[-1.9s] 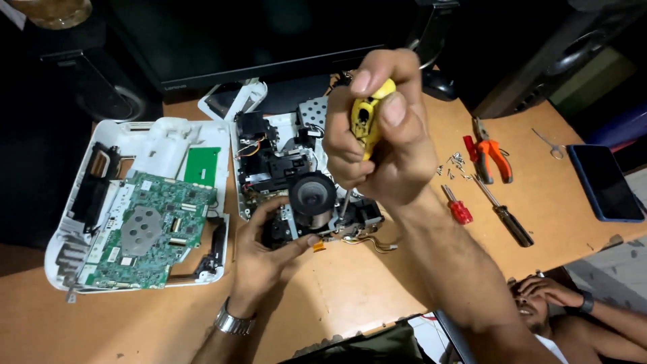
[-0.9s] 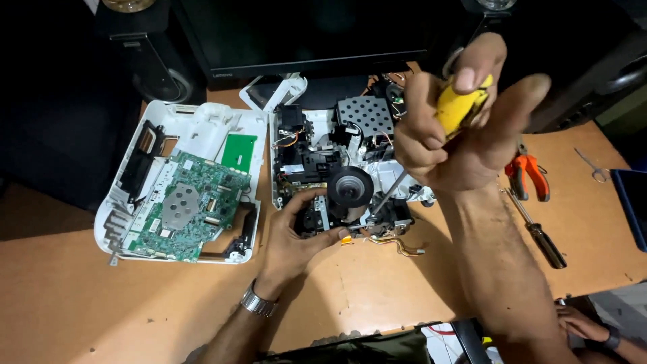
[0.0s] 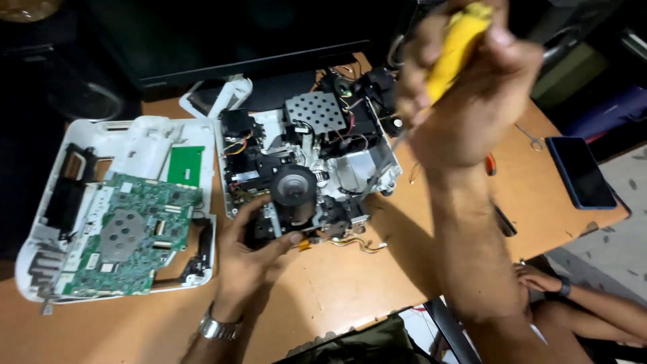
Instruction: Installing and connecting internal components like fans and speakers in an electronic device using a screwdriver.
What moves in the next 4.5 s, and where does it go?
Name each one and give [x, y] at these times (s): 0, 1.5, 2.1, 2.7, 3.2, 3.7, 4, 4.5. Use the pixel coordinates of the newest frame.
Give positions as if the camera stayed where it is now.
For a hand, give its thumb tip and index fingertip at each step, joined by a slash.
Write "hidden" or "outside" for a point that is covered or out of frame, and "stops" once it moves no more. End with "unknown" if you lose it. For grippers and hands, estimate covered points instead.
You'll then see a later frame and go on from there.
yellow-handled screwdriver: [442, 76] [407, 194] [403, 200] stops
short red screwdriver: [449, 197] [449, 197] [451, 192] [350, 196] [336, 201] [315, 211] [300, 215] [310, 209]
black projector lens assembly: [300, 212] [305, 225] [307, 223] stops
left hand: [295, 236]/[272, 199] [297, 245]/[273, 207] [302, 244]/[281, 208] [307, 248]/[286, 205] [309, 246]/[283, 200] stops
right hand: [495, 32]/[458, 17] [406, 210]/[414, 204] [445, 196]/[451, 184] [371, 207]/[376, 169] [360, 207]/[365, 174] [345, 213]/[344, 185] [344, 211]/[335, 187] [344, 210]/[342, 183]

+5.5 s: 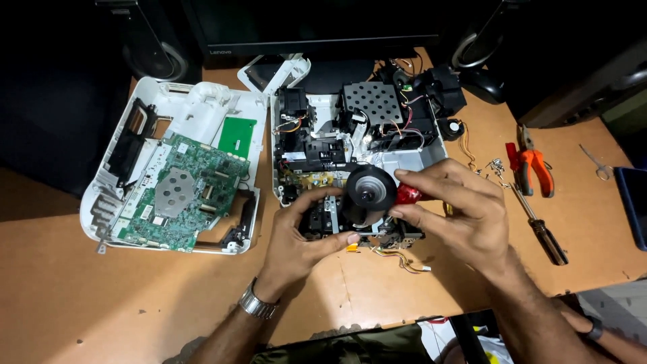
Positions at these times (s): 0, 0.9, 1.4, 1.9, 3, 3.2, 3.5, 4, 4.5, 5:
short red screwdriver: [405, 195] [405, 204] [374, 236] [429, 177] [480, 190] stops
black projector lens assembly: [362, 215] [363, 214] [346, 198] [353, 207] [354, 212] [351, 211] [346, 204] [341, 181] [339, 154] [337, 166]
left hand: [356, 237]/[338, 188] [359, 235]/[339, 186] [350, 220]/[326, 177] [346, 221]/[329, 188] [341, 219]/[327, 187] [337, 215]/[323, 186] [321, 204]/[311, 180] [301, 175]/[294, 157] [267, 147]/[290, 122] [265, 168]/[283, 134]
right hand: [397, 207]/[402, 177] [401, 213]/[402, 189] [374, 245]/[378, 255] [440, 189]/[429, 195] [477, 186]/[477, 177] [475, 185]/[478, 175] [475, 181]/[490, 171] [393, 197]/[377, 170] [421, 136]/[374, 140] [410, 175]/[375, 148]

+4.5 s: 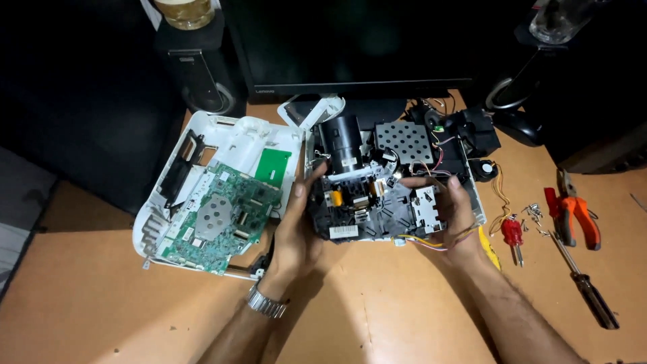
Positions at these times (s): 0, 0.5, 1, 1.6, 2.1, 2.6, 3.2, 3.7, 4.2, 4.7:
black projector lens assembly: [368, 190] [366, 202] [360, 198] [370, 199] [377, 201] [381, 206] [385, 210] [383, 210] [381, 214] [376, 211]
left hand: [301, 182]/[324, 158] [298, 200]/[317, 168] [299, 202]/[323, 172] [309, 228]/[323, 176] [321, 231]/[330, 177] [326, 244]/[336, 184] [324, 244]/[338, 185] [332, 240]/[335, 182] [347, 238]/[338, 185] [336, 227]/[333, 184]
right hand: [451, 177]/[403, 176] [439, 215]/[404, 184] [430, 204]/[406, 194] [437, 201]/[410, 189] [443, 199]/[416, 189] [448, 197]/[419, 184] [456, 204]/[429, 186] [448, 211]/[418, 184] [450, 212]/[423, 185] [443, 217]/[425, 188]

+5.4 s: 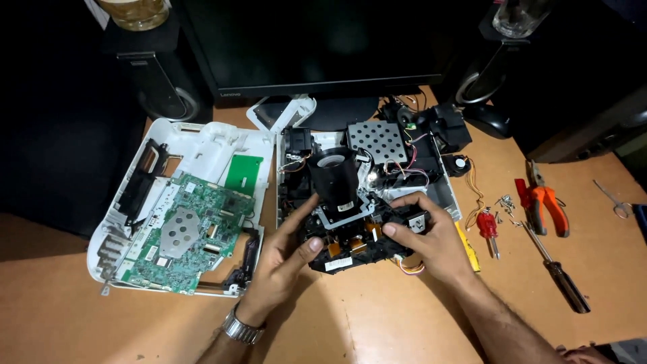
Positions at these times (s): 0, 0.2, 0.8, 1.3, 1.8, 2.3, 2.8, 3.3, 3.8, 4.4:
black projector lens assembly: [353, 224] [352, 226] [347, 220] [345, 223] [351, 222] [362, 225] [358, 226] [358, 224] [358, 239] [359, 243]
left hand: [318, 240]/[315, 196] [320, 242]/[318, 198] [307, 233]/[308, 190] [302, 237]/[306, 192] [311, 246]/[311, 192] [320, 261]/[323, 204] [326, 274]/[323, 208] [330, 263]/[321, 207] [331, 277]/[324, 225] [330, 283]/[325, 226]
right hand: [386, 226]/[392, 209] [385, 224]/[393, 211] [407, 221]/[386, 207] [381, 232]/[378, 201] [379, 240]/[383, 201] [388, 246]/[399, 206] [383, 247]/[395, 209] [385, 244]/[393, 207] [388, 259]/[392, 216] [386, 265]/[391, 218]

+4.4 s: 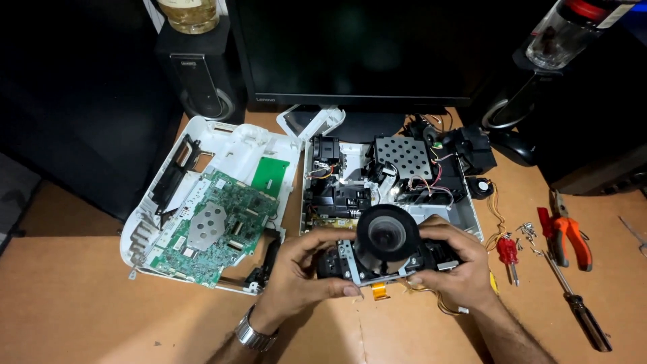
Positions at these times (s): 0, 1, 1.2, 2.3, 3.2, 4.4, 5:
black projector lens assembly: [384, 255] [390, 245] [388, 246] [389, 241] [417, 195] [387, 231] [386, 229]
left hand: [356, 291]/[354, 234] [352, 260]/[348, 209] [350, 250]/[349, 201] [353, 254]/[354, 217] [320, 223]/[321, 190] [294, 231]/[325, 199] [296, 229]/[321, 206]
right hand: [409, 280]/[416, 233] [406, 274]/[429, 233] [406, 269]/[435, 237] [416, 275]/[437, 252] [447, 211]/[451, 199] [424, 258]/[418, 267] [415, 259]/[426, 252]

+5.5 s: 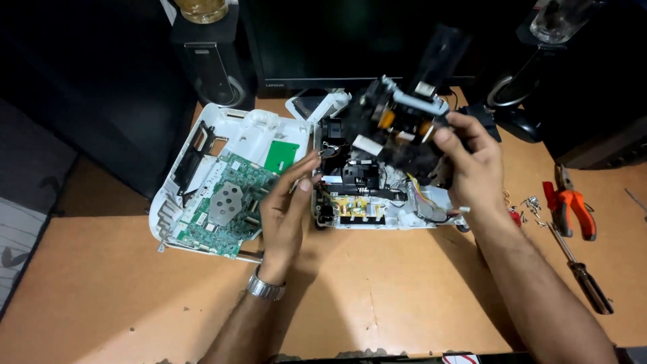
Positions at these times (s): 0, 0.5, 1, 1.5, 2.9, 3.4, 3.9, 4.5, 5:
black projector lens assembly: [406, 119] [404, 128] [390, 192] [383, 185] [375, 173] stops
left hand: [308, 180]/[316, 159] [330, 167]/[320, 136] [345, 205]/[340, 184] [347, 198]/[336, 177] [337, 173]/[330, 157] [347, 185]/[346, 178] [351, 204]/[346, 186] [337, 201]/[336, 160] [345, 203]/[340, 162]
right hand: [434, 129]/[442, 117] [429, 116]/[424, 126] [414, 181]/[411, 191] [417, 167]/[408, 176] [418, 217]/[407, 168] [419, 214]/[411, 168] [415, 217]/[408, 174] [412, 216]/[405, 172] [414, 215]/[407, 177]

